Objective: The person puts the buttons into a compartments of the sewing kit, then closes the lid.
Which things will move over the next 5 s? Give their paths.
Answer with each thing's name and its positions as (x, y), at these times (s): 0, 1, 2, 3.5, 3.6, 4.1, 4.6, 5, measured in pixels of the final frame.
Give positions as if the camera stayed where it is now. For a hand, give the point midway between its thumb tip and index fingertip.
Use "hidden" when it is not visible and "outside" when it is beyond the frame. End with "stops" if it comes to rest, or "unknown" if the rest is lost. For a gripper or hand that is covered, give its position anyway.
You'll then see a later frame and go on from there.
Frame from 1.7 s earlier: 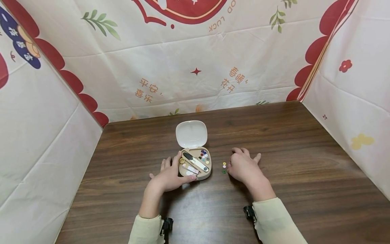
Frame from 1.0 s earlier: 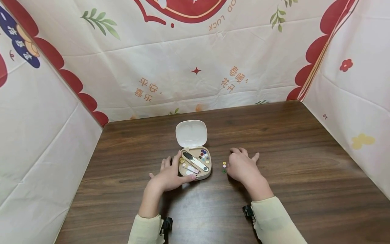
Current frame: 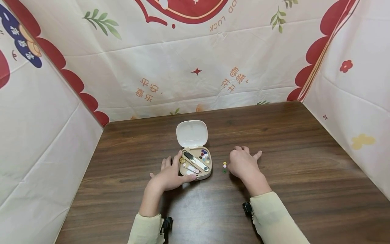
right hand: (237, 167) (210, 153) (208, 152) (233, 169) stops

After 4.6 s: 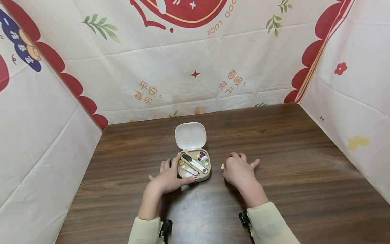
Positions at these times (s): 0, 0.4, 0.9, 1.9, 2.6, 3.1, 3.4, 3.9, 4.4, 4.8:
small green button: hidden hidden (219, 163) (200, 152) stops
right hand: (232, 172) (231, 170) (226, 164) (206, 154) (204, 153) (208, 152) (217, 151) (226, 156) (230, 164) (231, 166)

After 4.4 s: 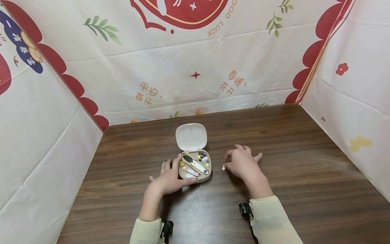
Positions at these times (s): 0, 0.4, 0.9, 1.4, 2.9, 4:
small orange-yellow button: (224, 166) (224, 165) (224, 166) hidden hidden (210, 154)
right hand: (231, 164) (232, 167) (231, 167) (232, 168) (232, 168) (217, 155)

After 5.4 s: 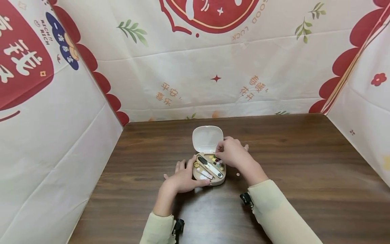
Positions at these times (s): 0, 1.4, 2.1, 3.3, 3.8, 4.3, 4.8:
right hand: (223, 155) (245, 175) (244, 174) (246, 174) stops

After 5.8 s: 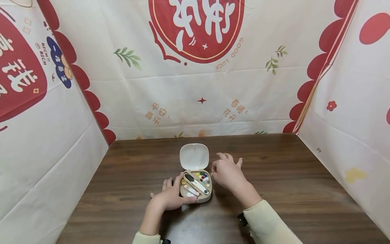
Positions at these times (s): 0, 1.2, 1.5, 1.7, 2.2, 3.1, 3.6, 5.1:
white sewing kit case with hinged lid: (196, 180) (196, 180) (196, 180) (196, 180) (196, 180) (198, 180) (201, 181) (202, 187)
small pale pink button: (212, 174) (199, 173) (198, 173) (199, 173) (201, 174) (201, 174) (201, 174) hidden
right hand: (220, 175) (205, 175) (204, 175) (204, 175) (209, 172) (213, 176) (223, 148) (218, 177)

